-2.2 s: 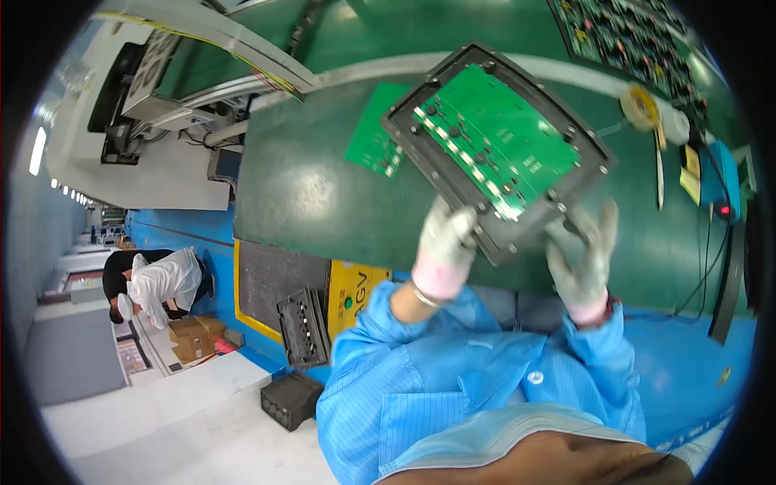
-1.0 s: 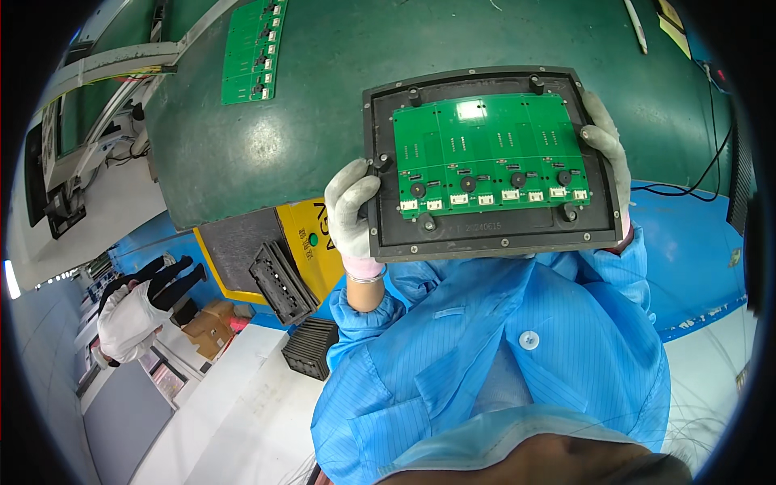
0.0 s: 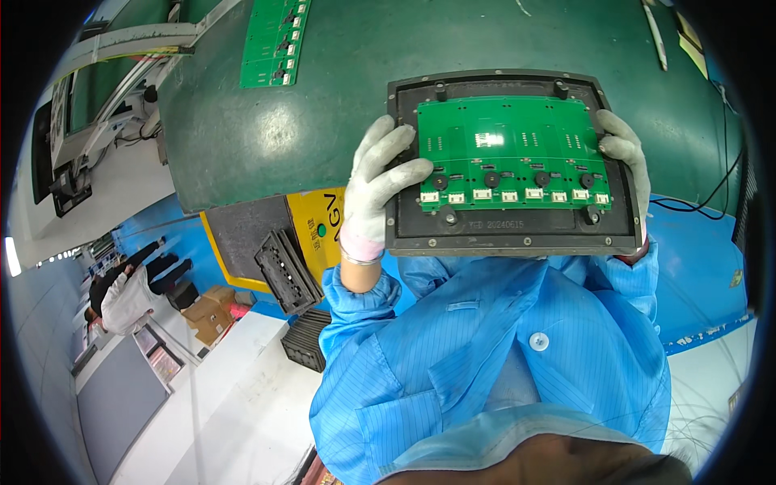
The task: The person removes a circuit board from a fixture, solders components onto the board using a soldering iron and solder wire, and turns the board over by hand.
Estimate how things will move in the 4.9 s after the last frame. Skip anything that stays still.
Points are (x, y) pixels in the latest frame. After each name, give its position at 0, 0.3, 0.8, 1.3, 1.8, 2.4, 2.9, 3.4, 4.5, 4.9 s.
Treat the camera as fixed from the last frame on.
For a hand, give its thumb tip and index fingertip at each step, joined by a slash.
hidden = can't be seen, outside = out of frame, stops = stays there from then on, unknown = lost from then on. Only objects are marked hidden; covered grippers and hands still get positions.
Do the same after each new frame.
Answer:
black rectangular board fixture: (512, 164) (523, 161) (515, 157) (504, 111) (507, 111) (509, 131) (508, 140) stops
green circuit board panel: (512, 153) (521, 148) (505, 140) (506, 112) (506, 87) (508, 104) (510, 112) (510, 116) (500, 121) (497, 119)
left hand: (439, 196)/(429, 168) (433, 200)/(431, 172) (415, 169)/(417, 153) (407, 143)/(414, 105) (405, 125)/(407, 81) (408, 163)/(415, 107) (409, 179)/(417, 119) (409, 189)/(414, 120) (379, 187)/(374, 109) (369, 184)/(368, 111)
right hand: (573, 200)/(602, 153) (595, 188)/(604, 143) (588, 161)/(589, 130) (618, 148)/(590, 96) (620, 117)/(588, 73) (629, 131)/(597, 85) (632, 136)/(598, 87) (636, 142)/(600, 89) (667, 157)/(609, 101) (671, 158)/(610, 105)

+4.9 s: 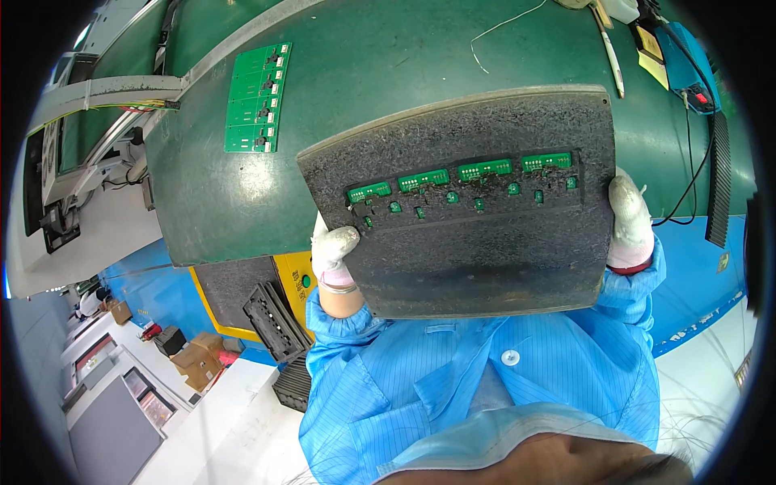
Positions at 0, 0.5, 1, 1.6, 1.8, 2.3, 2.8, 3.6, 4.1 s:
black rectangular board fixture: (467, 202) (466, 198) (466, 200) (466, 198) (455, 176) (453, 180) (453, 180) (449, 170) (463, 203)
green circuit board panel: (458, 182) (458, 179) (466, 168) (458, 175) (454, 161) (451, 175) (451, 175) (452, 168) (483, 146)
left hand: (348, 246)/(343, 178) (339, 242)/(339, 185) (363, 237)/(361, 174) (365, 222)/(372, 180) (388, 219)/(397, 191) (375, 208)/(378, 180) (377, 150)/(368, 116) (404, 249)/(371, 227) (393, 228)/(386, 200)
right hand: (622, 193)/(562, 153) (612, 197)/(561, 154) (618, 169)/(576, 143) (626, 159)/(595, 117) (575, 199)/(563, 177) (552, 184)/(540, 169) (524, 133)/(506, 98) (531, 223)/(515, 194) (512, 105)/(502, 86)

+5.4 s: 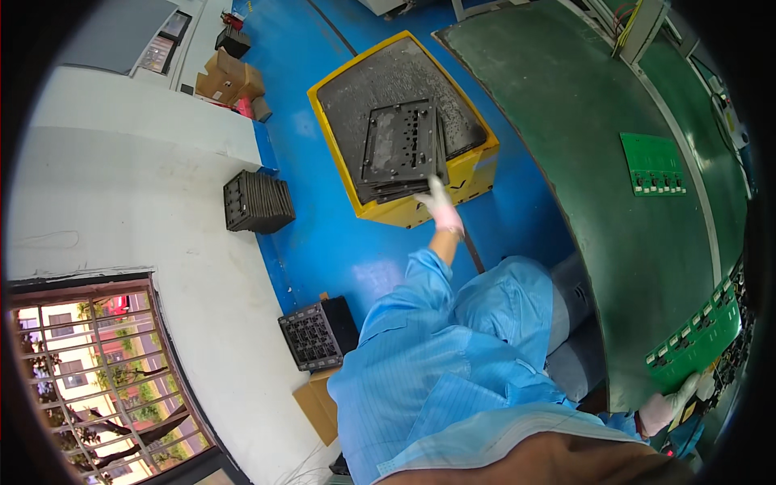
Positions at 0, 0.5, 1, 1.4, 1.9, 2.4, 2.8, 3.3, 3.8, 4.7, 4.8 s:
green circuit board panel: (697, 339) (690, 353) (606, 367) (626, 374) (612, 423) (602, 459) outside outside (576, 478) (571, 468) (572, 470)
left hand: (432, 182)/(424, 189) (439, 195)/(438, 200) (593, 317)/(604, 316) (623, 335)/(622, 337) (614, 387)/(617, 393) (604, 430)/(608, 432) (587, 482)/(595, 478) outside (565, 475)/(570, 470) (562, 464)/(567, 460) (561, 468)/(568, 465)
right hand: (677, 382)/(695, 372) (685, 390)/(687, 384) (628, 381)/(631, 373) (637, 407)/(653, 395) (607, 443)/(621, 439) (596, 476)/(607, 475) outside outside outside/(582, 483) (569, 477)/(578, 474) (570, 478)/(579, 474)

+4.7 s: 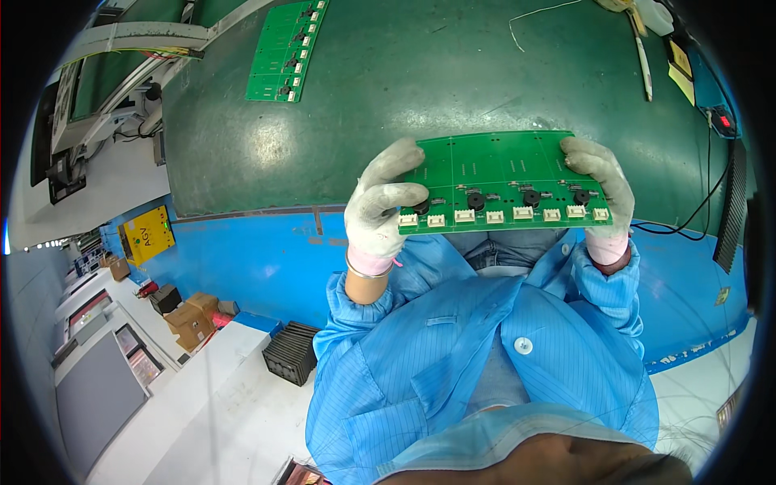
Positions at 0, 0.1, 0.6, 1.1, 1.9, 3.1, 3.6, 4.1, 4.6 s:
green circuit board panel: (502, 181) (505, 182) (536, 187) (565, 186) (591, 148) (625, 160) stops
thin silver solder wire: (533, 12) (533, 12) (533, 12) (533, 12) (553, 18) (564, 179) (555, 164) (557, 173) (560, 174)
left hand: (435, 213)/(426, 196) (445, 220)/(437, 198) (454, 181)/(457, 152) (482, 165)/(490, 147) (576, 45)/(589, 38) (628, 202)/(631, 195) (618, 173)/(626, 165) (624, 174)/(635, 166) (624, 173)/(635, 163)
right hand: (565, 193)/(566, 161) (569, 190)/(571, 158) (622, 189)/(599, 168) (656, 198)/(625, 171) (656, 167)/(644, 150) unknown

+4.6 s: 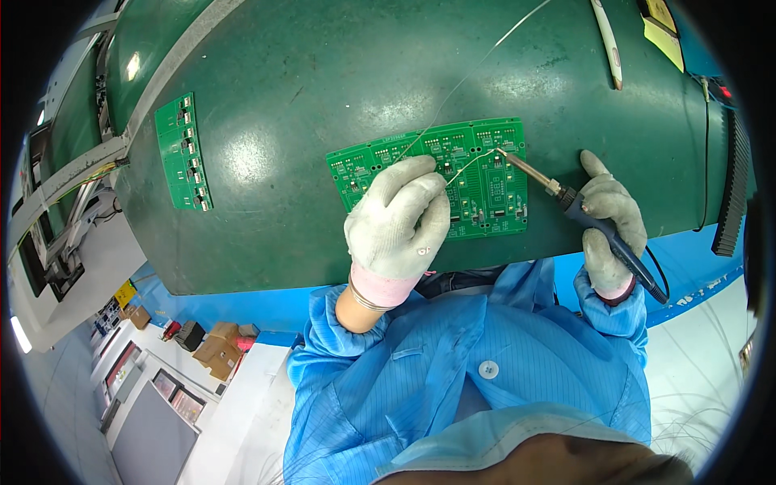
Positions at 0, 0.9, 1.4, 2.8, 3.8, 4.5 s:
thin silver solder wire: (463, 169) (468, 159) (467, 156) (438, 170) (435, 165) (391, 173)
soldering iron with dark blue handle: (580, 209) (584, 198) (579, 197) (539, 206) (550, 197) (485, 214)
left hand: (432, 199)/(438, 188) (440, 192)/(443, 179) (440, 187)/(444, 176) (400, 193)/(406, 186) (398, 200)/(402, 190) (361, 209)/(361, 199)
right hand: (583, 233)/(585, 210) (595, 218)/(593, 193) (586, 219)/(586, 191) (543, 228)/(546, 201) (566, 216)/(561, 195) (487, 229)/(495, 206)

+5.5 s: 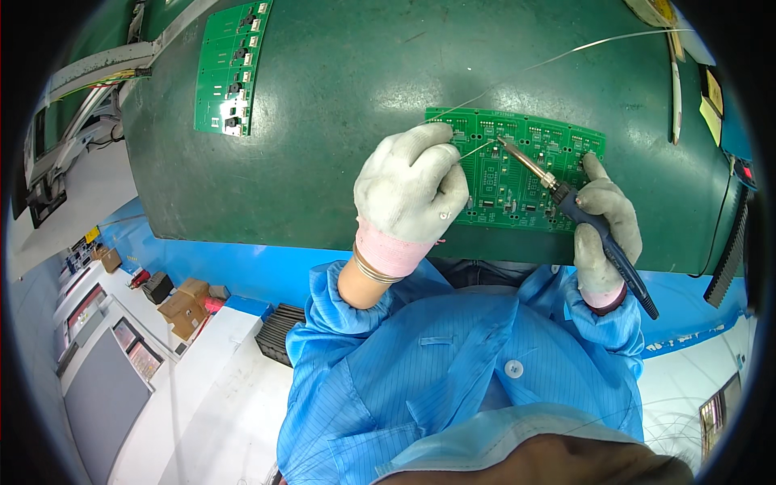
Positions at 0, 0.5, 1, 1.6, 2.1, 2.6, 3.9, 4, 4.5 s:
green circuit board panel: (515, 170) (515, 170) (513, 170) (508, 168) (508, 168) (508, 168) (509, 173) (517, 176) (528, 195)
thin silver solder wire: (474, 150) (478, 150) (437, 146) (431, 149) (432, 150) (430, 142) (489, 34) (493, 26) (493, 26)
soldering iron with dark blue handle: (574, 207) (572, 208) (578, 213) (526, 203) (524, 201) (524, 197) (624, 212) (635, 222) (649, 246)
left hand: (444, 170)/(451, 159) (447, 167)/(455, 158) (411, 166)/(417, 157) (405, 164)/(412, 158) (409, 166)/(411, 160) (407, 158)/(410, 154) (420, 177)/(408, 118) (414, 178)/(394, 112) (410, 185)/(381, 122)
right hand: (575, 220)/(580, 203) (569, 217)/(577, 201) (587, 229)/(589, 207) (521, 214)/(530, 197) (519, 214)/(529, 196) (520, 213)/(532, 191) (588, 213)/(624, 190) (598, 226)/(644, 212) (606, 252)/(663, 237)

